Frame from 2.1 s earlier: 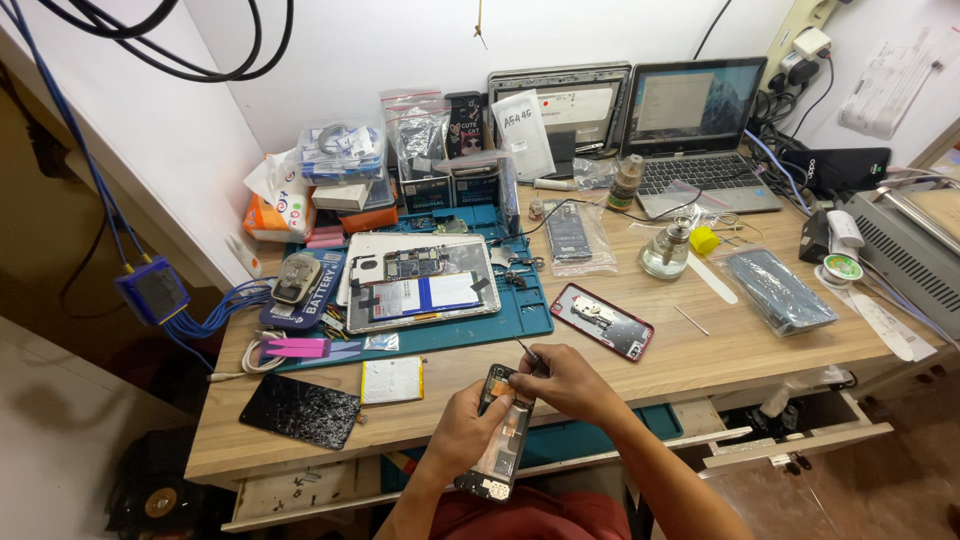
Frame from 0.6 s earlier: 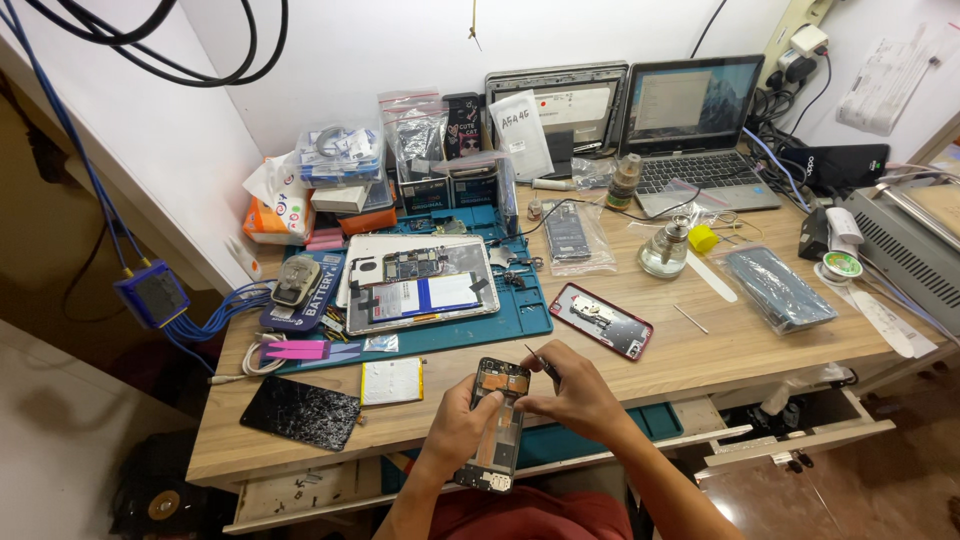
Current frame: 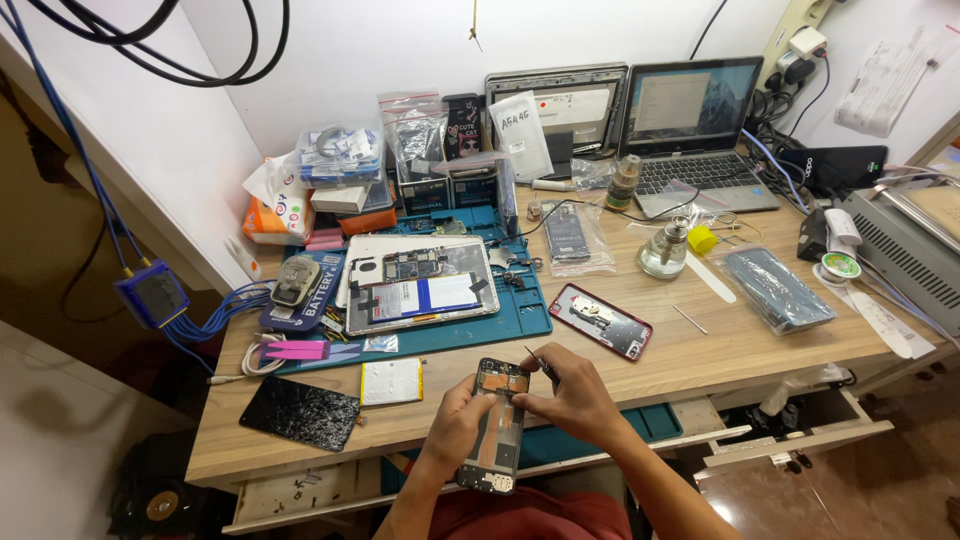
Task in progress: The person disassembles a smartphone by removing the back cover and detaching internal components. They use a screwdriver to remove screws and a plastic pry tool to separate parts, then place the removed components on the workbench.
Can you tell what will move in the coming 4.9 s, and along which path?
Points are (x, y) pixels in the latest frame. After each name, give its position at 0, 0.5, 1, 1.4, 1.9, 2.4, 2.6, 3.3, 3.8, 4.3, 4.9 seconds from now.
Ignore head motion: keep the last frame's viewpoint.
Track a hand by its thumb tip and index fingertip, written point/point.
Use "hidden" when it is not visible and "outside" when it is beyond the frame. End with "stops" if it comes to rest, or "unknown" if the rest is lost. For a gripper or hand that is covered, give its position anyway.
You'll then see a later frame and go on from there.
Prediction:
small precision screwdriver: (545, 368) (542, 371) (540, 371) (541, 374) (547, 380) (545, 384) (544, 383) (543, 381) (537, 386) stops
left hand: (493, 393)/(510, 386) (485, 393)/(507, 386) (485, 395)/(506, 391) (486, 400)/(506, 393) (491, 406)/(512, 397) (492, 403)/(511, 396) (490, 404)/(511, 396) (494, 404)/(516, 398) (494, 407)/(512, 405) stops

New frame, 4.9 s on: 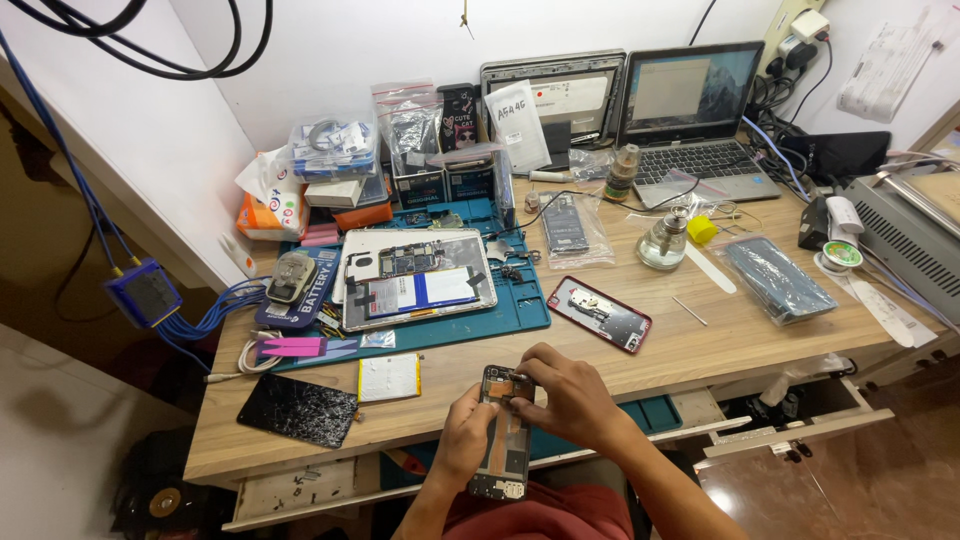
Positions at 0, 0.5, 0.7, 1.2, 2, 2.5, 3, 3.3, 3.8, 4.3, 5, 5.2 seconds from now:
left hand: (493, 400)/(509, 402) (493, 399)/(513, 398) (493, 398)/(513, 395) (491, 393)/(513, 380) (490, 394)/(512, 382) (490, 391)/(513, 380) (494, 396)/(515, 385) stops
right hand: (516, 402)/(522, 376) (516, 401)/(522, 378) (515, 401)/(519, 377) (522, 397)/(520, 357) (521, 396)/(521, 365) stops

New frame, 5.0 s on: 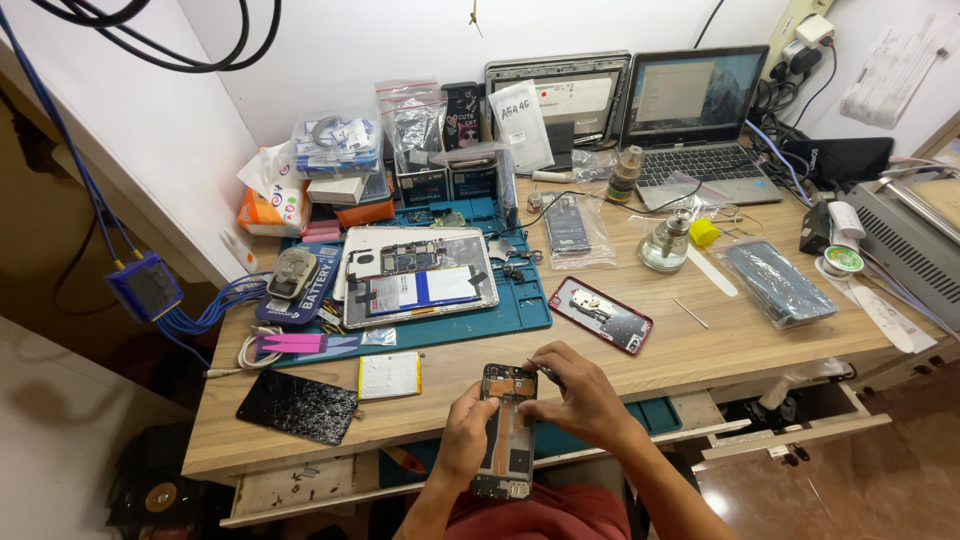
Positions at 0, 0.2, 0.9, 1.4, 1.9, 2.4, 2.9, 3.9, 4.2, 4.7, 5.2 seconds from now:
opened smartphone with exposed internals: (506, 432) (506, 432) (508, 423) (502, 366) (527, 390) (478, 334) (467, 337) (459, 338) stops
small precision screwdriver: (549, 374) (549, 374) (561, 376) (564, 375) (567, 373) (569, 371) (544, 371) stops
left hand: (493, 394)/(516, 385) (493, 395)/(519, 387) (496, 386)/(511, 376) (484, 372)/(487, 364) (458, 336)/(523, 375) (446, 332)/(503, 324) (437, 344)/(482, 320) (435, 352)/(471, 319) stops
right hand: (518, 408)/(525, 369) (523, 395)/(522, 368) (537, 383)/(527, 394) (510, 418)/(531, 339) (574, 404)/(524, 320) (529, 373)/(531, 366) (516, 371)/(508, 368) (508, 369)/(497, 361) stops

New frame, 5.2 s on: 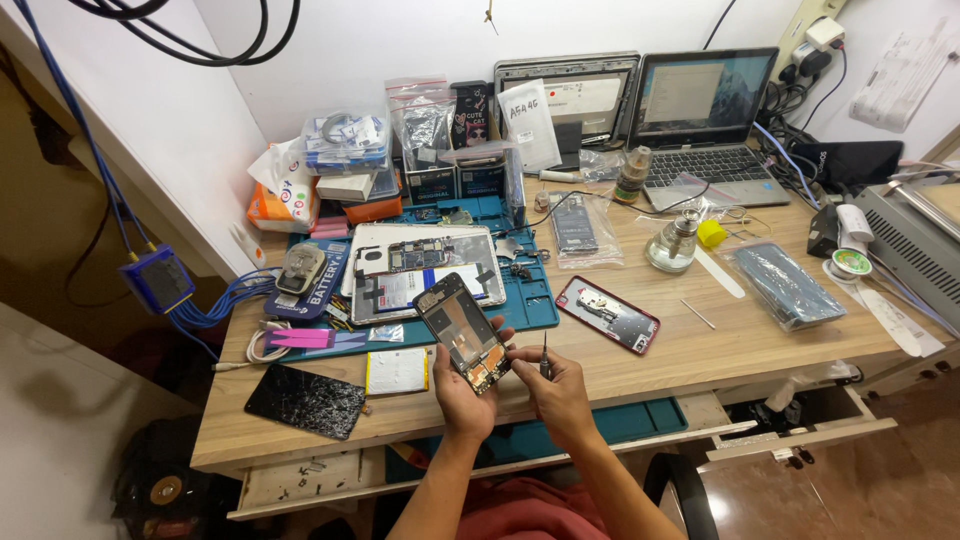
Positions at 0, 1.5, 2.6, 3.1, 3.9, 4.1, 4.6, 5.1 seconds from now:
opened smartphone with exposed internals: (463, 333) (471, 330) (473, 330) (471, 329) (528, 336) stops
small precision screwdriver: (545, 361) (544, 358) (548, 369) (540, 377) (540, 369) (541, 370) (529, 377) (529, 369)
left hand: (440, 345)/(475, 316) (444, 334)/(485, 314) (443, 331)/(486, 316) (447, 333)/(491, 318) (512, 308)/(535, 339) (517, 306)/(538, 339) (519, 302)/(535, 341) (517, 310)/(527, 342)

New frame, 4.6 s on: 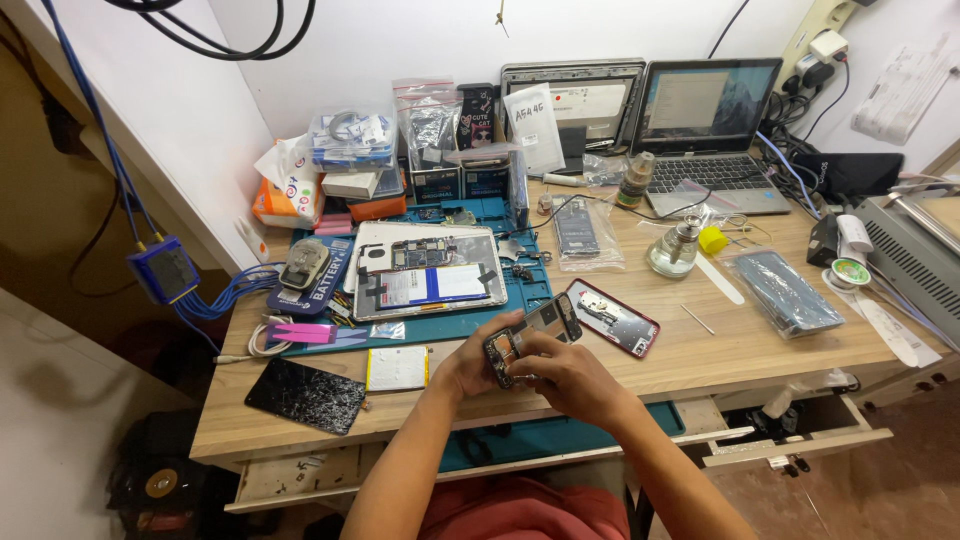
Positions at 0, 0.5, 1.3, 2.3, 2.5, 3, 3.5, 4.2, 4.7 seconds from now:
opened smartphone with exposed internals: (533, 339) (533, 340) (532, 339) (529, 338) (530, 337) (530, 337) (502, 303) (472, 294) (475, 297)
small precision screwdriver: (533, 376) (533, 369) hidden (526, 370) (525, 364) (526, 364) (575, 357) (542, 353) (548, 352)
left hand: (524, 303)/(539, 341) (522, 310)/(531, 342) (521, 306)/(526, 342) (516, 306)/(528, 344) (516, 305)/(527, 338) (518, 305)/(529, 341) (482, 292)/(521, 297) (444, 292)/(484, 279) (440, 290)/(486, 281)
right hand: (524, 372)/(511, 374) (513, 369)/(519, 371) (517, 369)/(516, 370) (517, 367)/(509, 368) (511, 370)/(511, 367) (511, 369)/(515, 367) (549, 354)/(541, 349) (522, 346)/(512, 334) (526, 347)/(516, 334)

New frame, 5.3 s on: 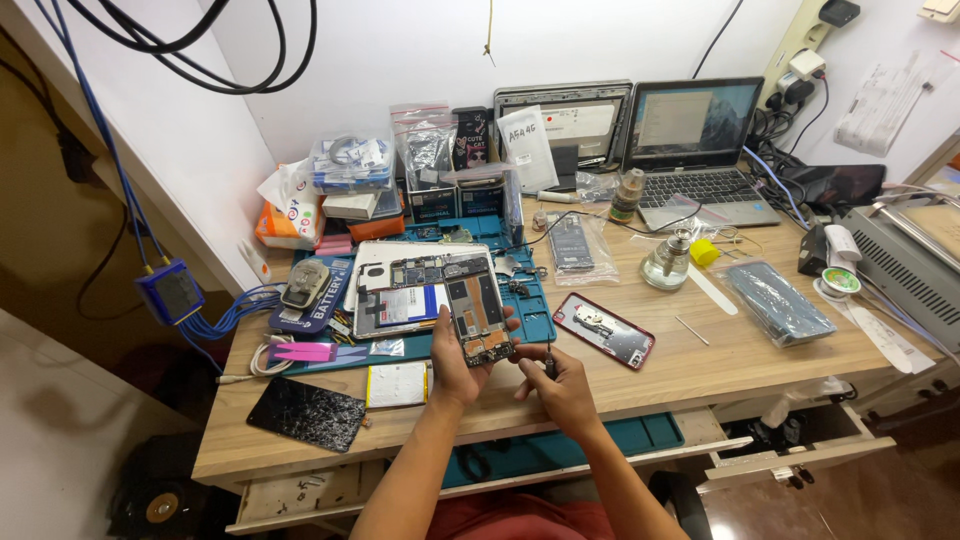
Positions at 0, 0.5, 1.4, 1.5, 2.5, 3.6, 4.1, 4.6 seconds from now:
small precision screwdriver: (549, 364) (554, 359) (553, 360) (553, 361) (553, 361) (586, 275) (582, 286) (596, 287)
left hand: (439, 303)/(491, 299) (447, 304)/(500, 297) (447, 304)/(506, 302) (446, 304)/(505, 302) (443, 305)/(504, 304) (419, 305)/(471, 293) stops
right hand: (523, 359)/(515, 346) (524, 359)/(516, 353) (526, 357)/(518, 347) (525, 358)/(518, 347) (524, 360)/(516, 348) (587, 283)/(583, 271) (588, 290)/(580, 279) (536, 373)/(528, 368)

